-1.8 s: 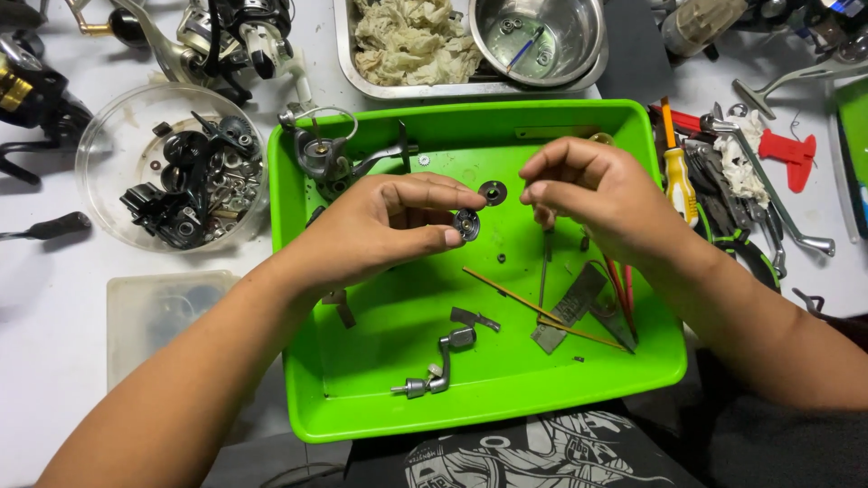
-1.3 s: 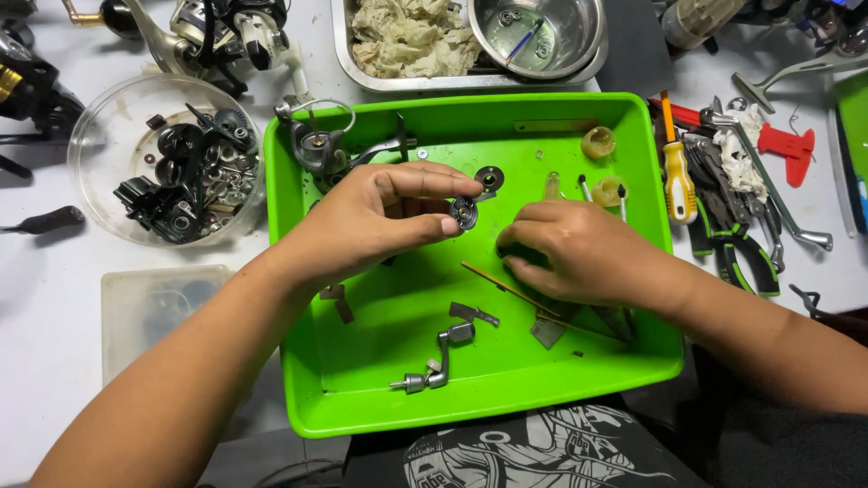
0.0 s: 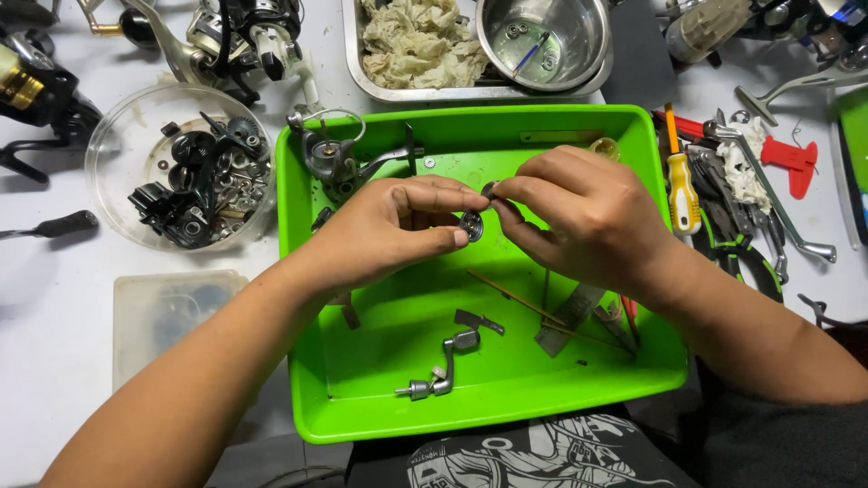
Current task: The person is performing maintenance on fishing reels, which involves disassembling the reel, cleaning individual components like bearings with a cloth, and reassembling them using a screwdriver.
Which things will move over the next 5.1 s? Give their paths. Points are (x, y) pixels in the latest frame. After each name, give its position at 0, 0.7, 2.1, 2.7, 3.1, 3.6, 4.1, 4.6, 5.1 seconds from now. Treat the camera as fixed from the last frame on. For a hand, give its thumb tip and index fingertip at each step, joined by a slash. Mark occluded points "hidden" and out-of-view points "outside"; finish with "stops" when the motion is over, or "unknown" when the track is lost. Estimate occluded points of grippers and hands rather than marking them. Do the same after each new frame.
round dark metal drag knob: (469, 226) (470, 226) (460, 196) (461, 202) (463, 203) (467, 200) (467, 208) (475, 230) (474, 228)
black round disc with center hole: (492, 191) (492, 191) (483, 190) (473, 199) (471, 202) (473, 199) (472, 206) (478, 226) (477, 223)
left hand: (467, 238)/(490, 207) (466, 238)/(491, 205) (456, 216)/(460, 184) (458, 216)/(460, 183) (462, 219)/(464, 186) (464, 216)/(469, 149) (465, 222)/(474, 156) (470, 246)/(491, 183) (474, 245)/(490, 190)
right hand: (496, 199)/(499, 192) (517, 186)/(500, 155) (486, 206)/(480, 183) (480, 210)/(471, 194) (484, 203)/(472, 196) (479, 203)/(476, 196) (477, 211)/(474, 207) (488, 232)/(484, 219) (483, 233)/(490, 220)

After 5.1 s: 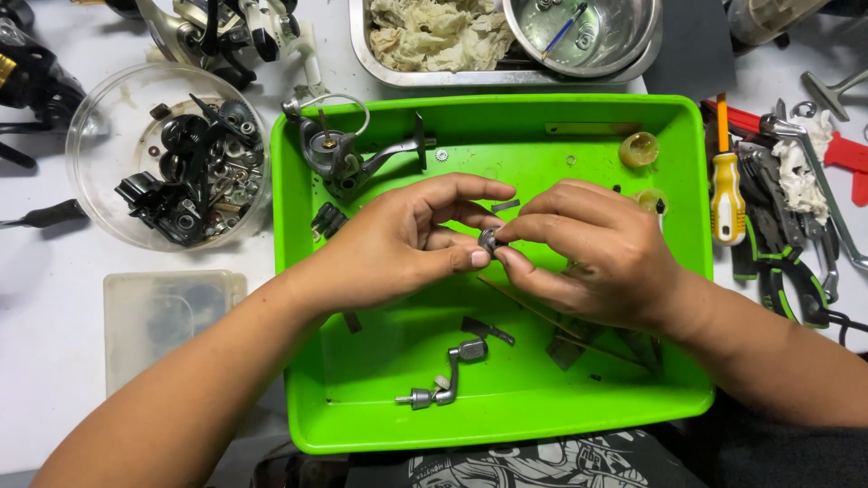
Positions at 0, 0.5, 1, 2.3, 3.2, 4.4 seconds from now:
right hand: (499, 246)/(507, 233) (498, 244)/(507, 235) (498, 242)/(505, 235) (499, 243)/(509, 238) (496, 245)/(509, 240) (512, 234)/(516, 225)

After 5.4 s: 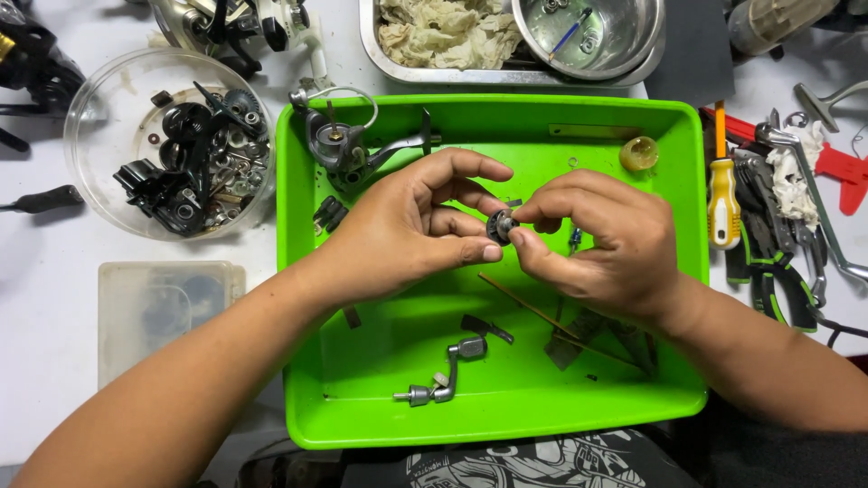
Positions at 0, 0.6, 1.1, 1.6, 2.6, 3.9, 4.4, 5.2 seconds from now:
round dark metal drag knob: (499, 226) (498, 228) (499, 220) (493, 221) (474, 194) (488, 218) (489, 214) (467, 189)
left hand: (497, 252)/(504, 179) (498, 252)/(505, 180) (503, 242)/(508, 183) (486, 232)/(500, 171) (475, 212)/(475, 116) (485, 225)/(491, 146) (478, 213)/(493, 162) (476, 194)/(464, 211)
right hand: (512, 226)/(525, 219) (507, 226)/(522, 220) (505, 226)/(523, 220) (501, 236)/(500, 225) (484, 207)/(490, 196) (502, 215)/(498, 203) (504, 215)/(503, 199) (517, 191)/(518, 157)

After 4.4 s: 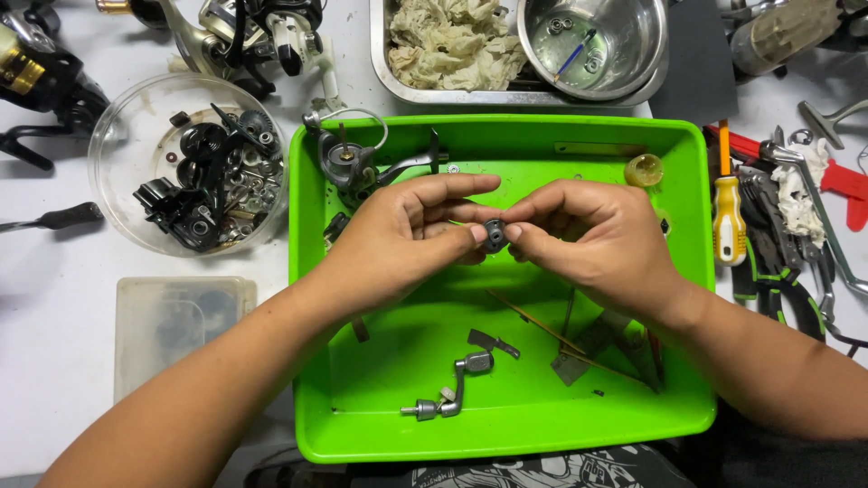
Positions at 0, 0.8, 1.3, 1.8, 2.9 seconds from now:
round dark metal drag knob: (494, 235) (472, 211) (431, 170) (433, 175) (485, 258)
left hand: (483, 234)/(497, 183) (480, 216)/(469, 232) (436, 175)/(426, 191) (441, 181)/(427, 197) (485, 272)/(481, 276)
right hand: (508, 235)/(507, 220) (520, 213)/(522, 180) (442, 278)/(456, 269) (451, 276)/(464, 266) (500, 255)/(499, 252)

